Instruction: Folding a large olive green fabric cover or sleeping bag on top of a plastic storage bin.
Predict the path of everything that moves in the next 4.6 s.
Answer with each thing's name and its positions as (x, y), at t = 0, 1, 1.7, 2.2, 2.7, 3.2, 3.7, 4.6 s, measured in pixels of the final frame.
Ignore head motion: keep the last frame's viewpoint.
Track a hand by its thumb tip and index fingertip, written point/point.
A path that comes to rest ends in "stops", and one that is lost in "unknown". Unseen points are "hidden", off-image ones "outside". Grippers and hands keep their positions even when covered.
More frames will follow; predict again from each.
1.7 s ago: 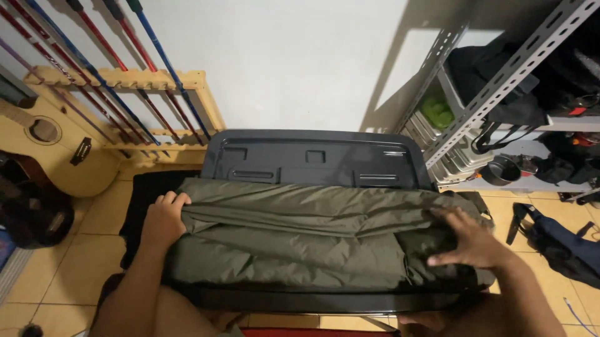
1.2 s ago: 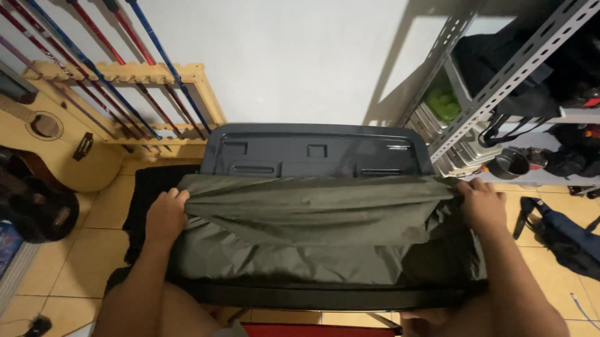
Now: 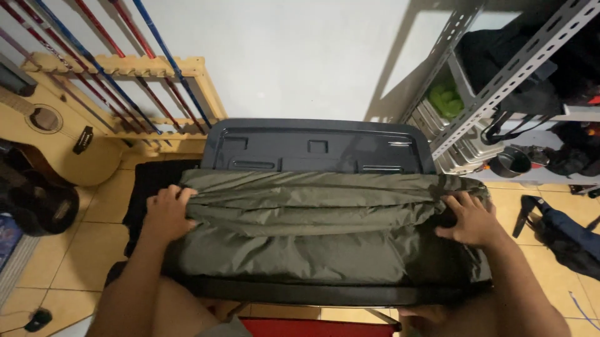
olive green fabric cover: (326, 227) (319, 226) (320, 225) (325, 227) (323, 227) (320, 218) (326, 223) (309, 219)
left hand: (196, 224)/(193, 196) (274, 223)/(282, 190) (286, 217)/(291, 203) (186, 200)/(194, 201) (191, 221)/(195, 201) (175, 211)/(179, 206) (191, 151)/(181, 154) (225, 158)/(218, 144)
right hand: (437, 232)/(444, 198) (440, 217)/(452, 191) (441, 221)/(453, 203) (440, 201)/(434, 192) (427, 254)/(433, 212) (433, 228)/(432, 209) (427, 224)/(435, 203) (408, 213)/(419, 208)

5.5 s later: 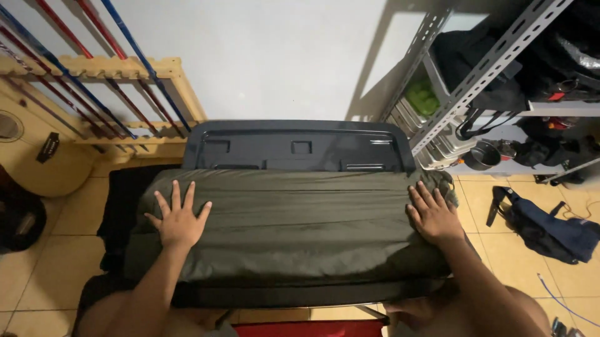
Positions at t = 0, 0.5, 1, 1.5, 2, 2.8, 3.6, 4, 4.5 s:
olive green fabric cover: (300, 225) (301, 226) (299, 217) (304, 221) (288, 222) (303, 217) (316, 225) stops
left hand: (206, 205)/(192, 185) (139, 209)/(125, 217) (147, 192)/(147, 214) (236, 234)/(236, 206) (346, 235)/(351, 210) (433, 211)/(444, 207) (401, 243)/(406, 217) (377, 223)/(383, 213) (298, 247)/(301, 221)
right hand: (408, 208)/(411, 190) (412, 207)/(420, 189) (424, 198)/(434, 202) (380, 223)/(382, 202) (444, 229)/(443, 218) (442, 223)/(453, 209) (476, 212)/(479, 203) (448, 203)/(442, 191) (452, 205)/(454, 190)

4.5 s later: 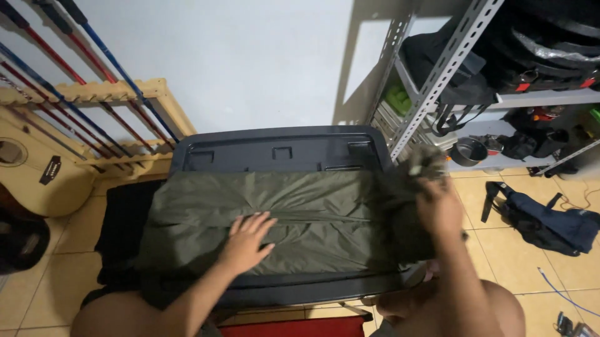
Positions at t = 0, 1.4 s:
olive green fabric cover: (286, 223) (302, 209)
left hand: (271, 245)/(274, 221) (275, 199)/(278, 179)
right hand: (419, 198)/(420, 182) (424, 259)/(445, 254)

